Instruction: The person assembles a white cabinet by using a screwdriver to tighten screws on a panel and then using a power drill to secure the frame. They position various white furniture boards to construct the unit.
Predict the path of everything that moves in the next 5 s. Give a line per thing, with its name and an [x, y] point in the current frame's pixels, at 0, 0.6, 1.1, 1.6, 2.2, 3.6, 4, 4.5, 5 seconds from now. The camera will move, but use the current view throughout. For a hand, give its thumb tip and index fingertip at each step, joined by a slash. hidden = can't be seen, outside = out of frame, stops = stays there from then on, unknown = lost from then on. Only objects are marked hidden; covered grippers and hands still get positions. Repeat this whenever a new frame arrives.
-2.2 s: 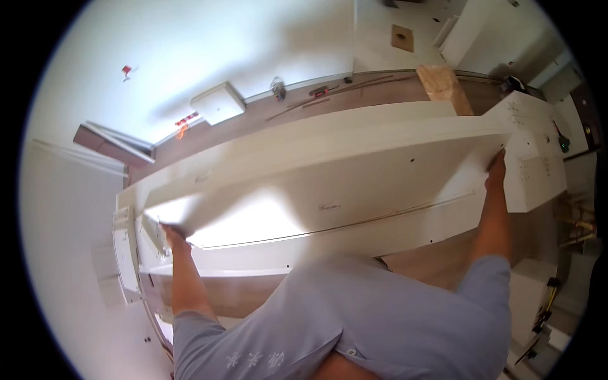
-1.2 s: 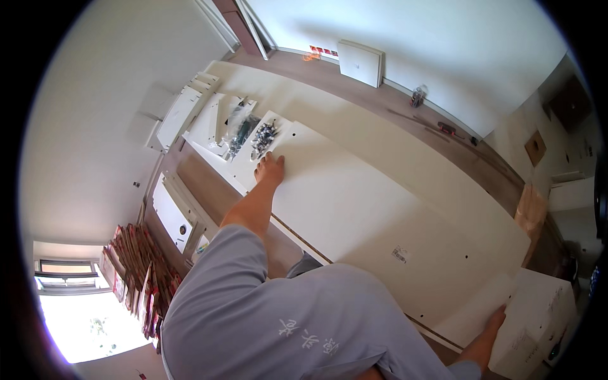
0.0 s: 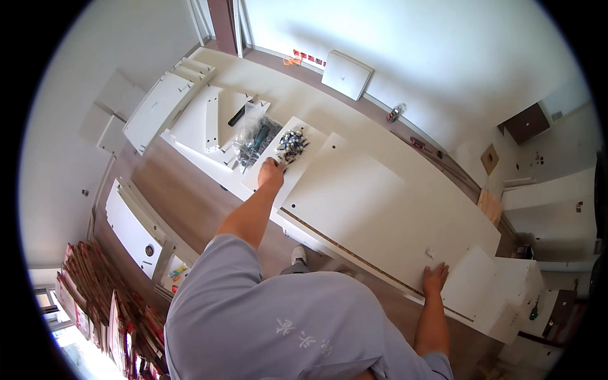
metal cam screw: hidden hidden [432, 273] [472, 249] stops
metal cam screw: hidden hidden [437, 271] [430, 254] [433, 256] [450, 298] stops
left hand: [284, 167]/[276, 166] [294, 183]/[294, 176] [423, 261]/[423, 256] [415, 253]/[416, 249] [418, 255]/[419, 251] [409, 251]/[410, 231] [407, 251]/[408, 230] [408, 250]/[410, 230] [399, 240]/[404, 225]
right hand: [427, 268]/[444, 263] [414, 273]/[433, 266] [425, 269]/[415, 272] [469, 246]/[467, 249] [465, 243]/[465, 244] [442, 292]/[442, 298] [438, 296]/[437, 296] [434, 293]/[433, 291] [385, 348]/[375, 349]

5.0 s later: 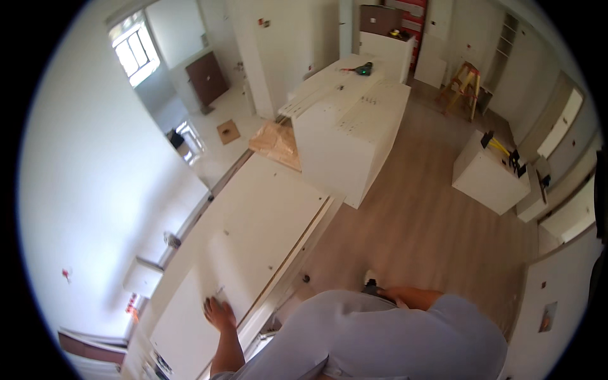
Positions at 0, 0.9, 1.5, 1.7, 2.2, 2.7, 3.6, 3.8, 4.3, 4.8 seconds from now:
blue cordless drill: [363, 69] [363, 69] [363, 69] [363, 69] [357, 72] [367, 68] [262, 232] [258, 245] [255, 252] [255, 258]
left hand: [223, 305]/[211, 299] [347, 198]/[348, 198] [339, 163]/[339, 163] [342, 166]/[342, 166] [371, 205]/[367, 210] [383, 238]/[380, 245] [253, 284]/[238, 288] [253, 281]/[238, 286] unknown
right hand: [373, 291]/[380, 295] [418, 240]/[414, 248] [418, 186]/[416, 194] [413, 167]/[413, 175] [362, 74]/[355, 69] [366, 75]/[364, 69] [277, 226]/[271, 230] [271, 235]/[266, 238] [267, 237]/[264, 239] [263, 241]/[259, 238]

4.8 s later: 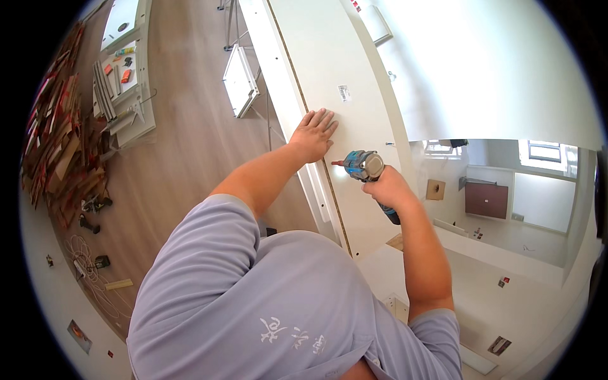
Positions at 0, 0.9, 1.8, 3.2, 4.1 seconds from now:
blue cordless drill: [368, 171] [428, 157] [428, 153] [379, 329] [399, 328]
right hand: [369, 186]/[372, 184] [419, 166]/[419, 167] [419, 163]/[420, 162] [368, 328]/[380, 332] [383, 324]/[391, 323]

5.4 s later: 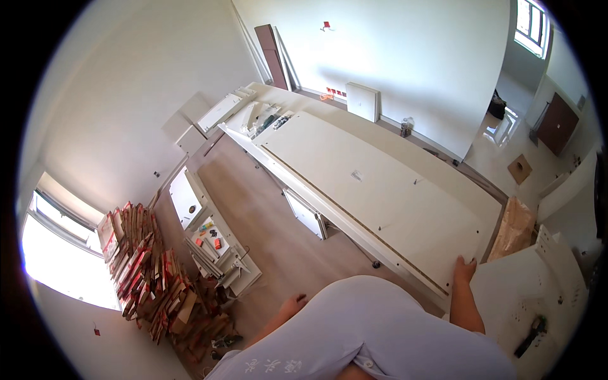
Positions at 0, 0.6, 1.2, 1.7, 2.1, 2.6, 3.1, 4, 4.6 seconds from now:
long white grooved panel: [363, 178] [363, 178] [363, 184] [359, 182] [358, 184] [359, 184] [359, 185] [363, 189] [362, 196]
left hand: [304, 301]/[304, 298] [284, 227]/[283, 227] [271, 146]/[263, 144] [270, 145]/[261, 146] [267, 147]/[259, 148] [266, 146]/[258, 148] [267, 147]/[259, 149] [365, 151]/[360, 146] [365, 163]/[363, 154]
right hand: [460, 256]/[472, 256] [462, 283]/[465, 290] [445, 296]/[460, 299] [462, 281]/[470, 292] [468, 284]/[470, 299] [468, 284]/[470, 299] [466, 281]/[469, 295] [376, 245]/[370, 245] [382, 258]/[378, 256]

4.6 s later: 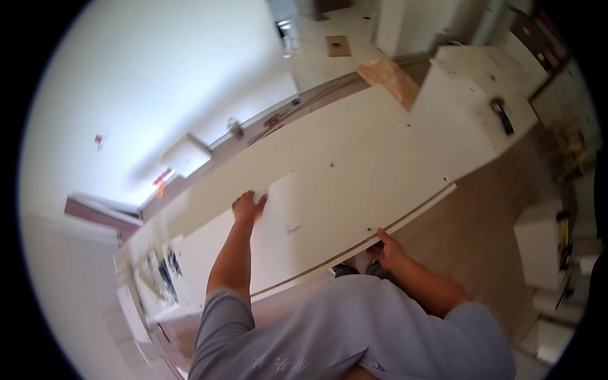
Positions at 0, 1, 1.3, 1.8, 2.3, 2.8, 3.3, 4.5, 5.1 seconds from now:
long white grooved panel: [299, 220] [327, 234] [327, 238] [337, 251] [329, 255] [278, 259] [274, 246] [310, 217] [291, 225]
left hand: [264, 197]/[251, 193] [278, 209]/[275, 215] [281, 231]/[274, 223] [286, 251]/[275, 246] [294, 332]/[267, 310] outside/[253, 361] [325, 375]/[295, 322] [310, 255]/[322, 248] [294, 257]/[313, 254]
right hand: [378, 229]/[371, 232] [407, 221]/[393, 221] [401, 230]/[381, 230] [402, 230]/[384, 234] [402, 212]/[381, 214] [425, 204]/[413, 211] [546, 204]/[500, 160] [303, 159]/[322, 153] [283, 171]/[298, 166]

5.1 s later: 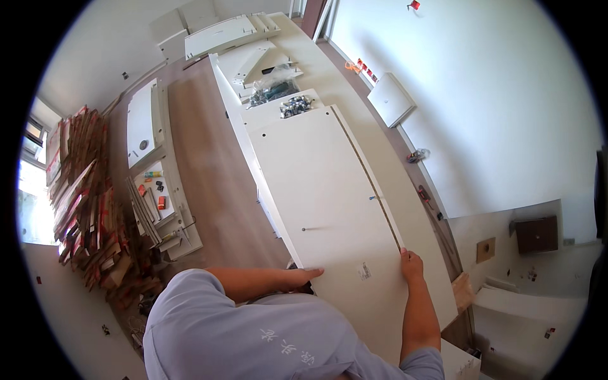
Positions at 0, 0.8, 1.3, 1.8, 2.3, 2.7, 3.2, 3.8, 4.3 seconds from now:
long white grooved panel: [353, 261] [359, 253] [362, 263] [365, 256] [358, 250] stops
left hand: [322, 268]/[321, 278] [318, 256]/[313, 269] [312, 241]/[309, 255] [316, 239]/[309, 247] [207, 284]/[201, 278] [243, 263]/[243, 256] [180, 199]/[182, 198] [229, 140]/[233, 132] [280, 137]/[309, 116]
right hand: [403, 249]/[404, 258] [394, 272]/[410, 265] [375, 369]/[371, 364] [366, 360]/[371, 359] [317, 351]/[318, 347] [318, 325]/[319, 320] [311, 258]/[322, 252] [332, 230]/[340, 224] [326, 233]/[340, 232]

